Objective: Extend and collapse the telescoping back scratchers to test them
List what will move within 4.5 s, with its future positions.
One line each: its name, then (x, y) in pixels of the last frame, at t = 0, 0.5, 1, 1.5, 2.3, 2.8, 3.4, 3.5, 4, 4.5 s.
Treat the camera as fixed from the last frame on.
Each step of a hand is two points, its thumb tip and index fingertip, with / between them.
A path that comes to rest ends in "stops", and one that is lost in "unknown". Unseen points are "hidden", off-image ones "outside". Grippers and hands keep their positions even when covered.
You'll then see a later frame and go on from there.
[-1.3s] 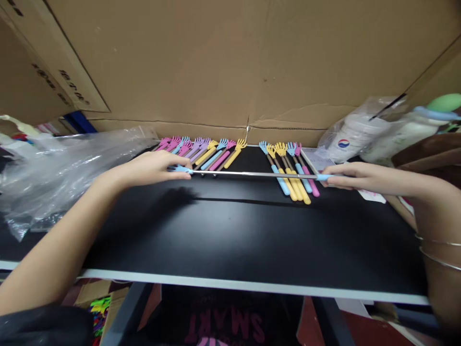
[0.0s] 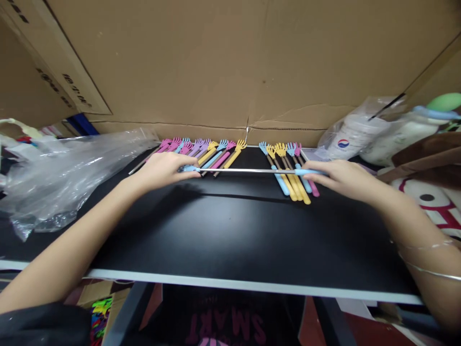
blue telescoping back scratcher: (249, 171) (247, 172) (248, 195) (252, 174) (246, 194) (246, 196) (254, 177) (254, 175) (248, 174) (244, 192)
left hand: (203, 176)/(197, 172) (198, 173)/(191, 172) (231, 199)/(220, 196) (206, 180)/(200, 178) (229, 198)/(220, 196) (225, 202)/(219, 197) (198, 186)/(188, 188) (194, 185)/(183, 188) (177, 173)/(176, 175) (226, 195)/(218, 195)
right hand: (300, 178)/(303, 182) (301, 176)/(306, 180) (267, 200)/(269, 196) (301, 180)/(305, 186) (264, 199)/(268, 196) (267, 200)/(271, 196) (309, 178)/(305, 180) (312, 176)/(309, 178) (314, 182)/(315, 188) (263, 199)/(269, 199)

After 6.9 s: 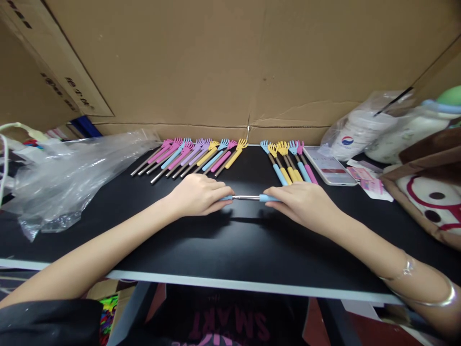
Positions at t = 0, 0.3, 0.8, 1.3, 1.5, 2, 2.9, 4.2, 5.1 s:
blue telescoping back scratcher: (248, 197) (249, 191) (256, 175) (251, 171) (249, 166) (249, 185) (250, 175) (248, 192) (250, 175)
left hand: (233, 200)/(228, 195) (226, 195)/(221, 189) (206, 177)/(203, 173) (200, 176)/(199, 172) (197, 168)/(196, 166) (228, 189)/(225, 186) (204, 182)/(209, 178) (230, 195)/(222, 188) (206, 178)/(202, 174)
right hand: (266, 202)/(269, 198) (276, 196)/(279, 192) (316, 182)/(321, 193) (309, 174)/(313, 180) (309, 171)/(310, 173) (276, 188)/(278, 185) (300, 179)/(297, 181) (267, 197)/(272, 195) (298, 181)/(299, 185)

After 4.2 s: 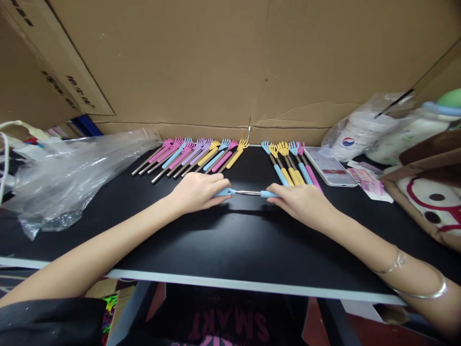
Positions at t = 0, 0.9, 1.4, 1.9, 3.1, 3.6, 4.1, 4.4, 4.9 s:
blue telescoping back scratcher: (249, 192) (251, 176) (256, 179) (251, 173) (251, 174) (256, 173) (251, 161) (252, 161) (254, 190)
left hand: (231, 195)/(223, 188) (207, 178)/(203, 174) (196, 180)/(188, 183) (190, 176)/(184, 177) (214, 181)/(205, 177) (196, 176)/(189, 177) (188, 164)/(182, 162) (189, 162)/(185, 163) (231, 191)/(226, 191)
right hand: (268, 198)/(273, 195) (299, 182)/(299, 186) unknown

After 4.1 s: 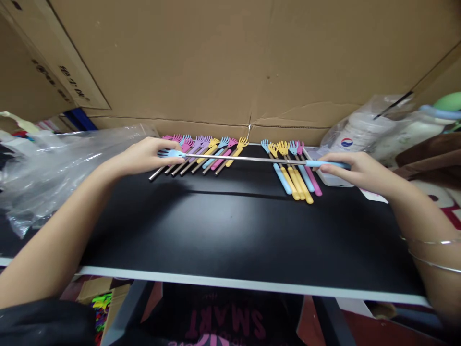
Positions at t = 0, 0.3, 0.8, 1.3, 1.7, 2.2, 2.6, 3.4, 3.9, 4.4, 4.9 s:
blue telescoping back scratcher: (251, 160) (252, 159) (256, 188) (255, 176) (263, 173) (256, 167) (253, 160) (262, 189) (287, 139) (281, 156) (267, 161)
left hand: (187, 161)/(181, 159) (188, 159)/(184, 160) (230, 190)/(226, 189) (214, 178)/(211, 173) (196, 171)/(195, 170) (189, 167)/(187, 162) (189, 163)/(187, 157) (230, 192)/(229, 184) (204, 163)/(209, 158) (206, 170)/(212, 168) (204, 171)/(215, 170)
right hand: (318, 168)/(315, 170) (318, 168)/(316, 171) (275, 190)/(276, 190) (296, 182)/(299, 190) (325, 174)/(334, 187) (323, 172)/(324, 179) (313, 166)/(310, 168) (272, 194)/(271, 190) (306, 165)/(289, 161) (290, 168)/(279, 162) (271, 173)/(267, 168)

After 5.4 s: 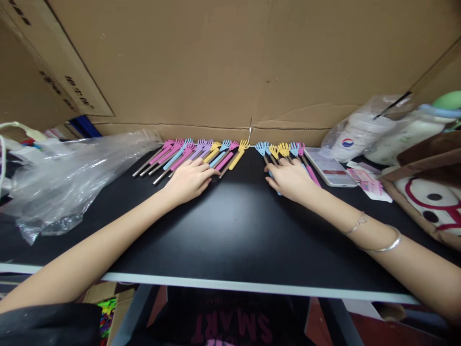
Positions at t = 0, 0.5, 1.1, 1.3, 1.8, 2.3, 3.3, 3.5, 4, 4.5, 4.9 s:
yellow claw with metal shaft: (232, 160) (232, 160) (236, 171) (240, 186) (255, 223) (249, 211) (225, 198) (230, 184) (211, 171) (216, 177) (216, 178)
yellow handle grip: (236, 160) (236, 160) (240, 172) (245, 185) (261, 222) (251, 198) (281, 179) (285, 178) (284, 172) (277, 181) (276, 183)
left hand: (211, 178)/(218, 174) (213, 182)/(221, 176) (214, 182)/(223, 181) (217, 183)/(223, 184) (228, 196)/(232, 196) (227, 204)/(225, 202) (234, 200)/(234, 198) (237, 187)/(239, 185) (226, 173)/(230, 169) (229, 179)/(235, 173) (231, 181)/(235, 174)
right hand: (268, 176)/(268, 171) (246, 153)/(243, 155) (237, 164)/(239, 165) (239, 177)/(241, 178) (246, 215)/(242, 211) (251, 204)/(243, 209) (274, 169)/(270, 157) (277, 164)/(273, 156) (276, 167)/(273, 165) (264, 181)/(266, 179) (264, 182)/(265, 179)

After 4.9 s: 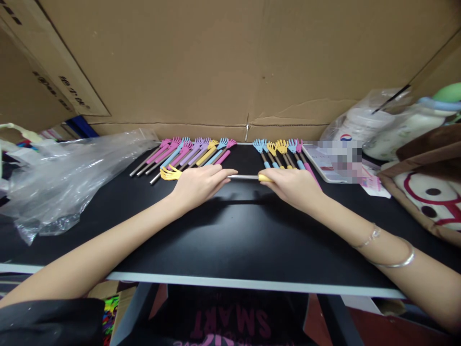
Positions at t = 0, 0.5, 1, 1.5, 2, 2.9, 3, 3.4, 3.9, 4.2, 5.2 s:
yellow claw with metal shaft: (211, 176) (210, 177) (210, 176) (205, 176) (208, 178) (218, 179) (216, 175) (213, 172) (208, 171) (209, 172) (218, 185)
yellow handle grip: (272, 180) (271, 181) (271, 183) (270, 192) (270, 189) (273, 181) (270, 176) (270, 175) (266, 185) (266, 186) (268, 180)
left hand: (228, 179)/(232, 172) (229, 179)/(232, 174) (229, 180)/(236, 173) (222, 177)/(240, 175) (230, 182)/(232, 177) (230, 182)/(232, 180) (227, 179)/(229, 177) (227, 175)/(230, 170) (225, 176)/(235, 168) (228, 177)/(234, 171) (232, 185)/(234, 192)
right hand: (261, 180)/(263, 177) (260, 181)/(263, 180) (259, 184)/(261, 182) (257, 195)/(268, 199) (257, 192)/(266, 195) (261, 181)/(267, 178) (264, 178)/(270, 175) (263, 179)/(270, 176) (260, 183)/(262, 192) (260, 184)/(263, 193) (262, 181)/(268, 175)

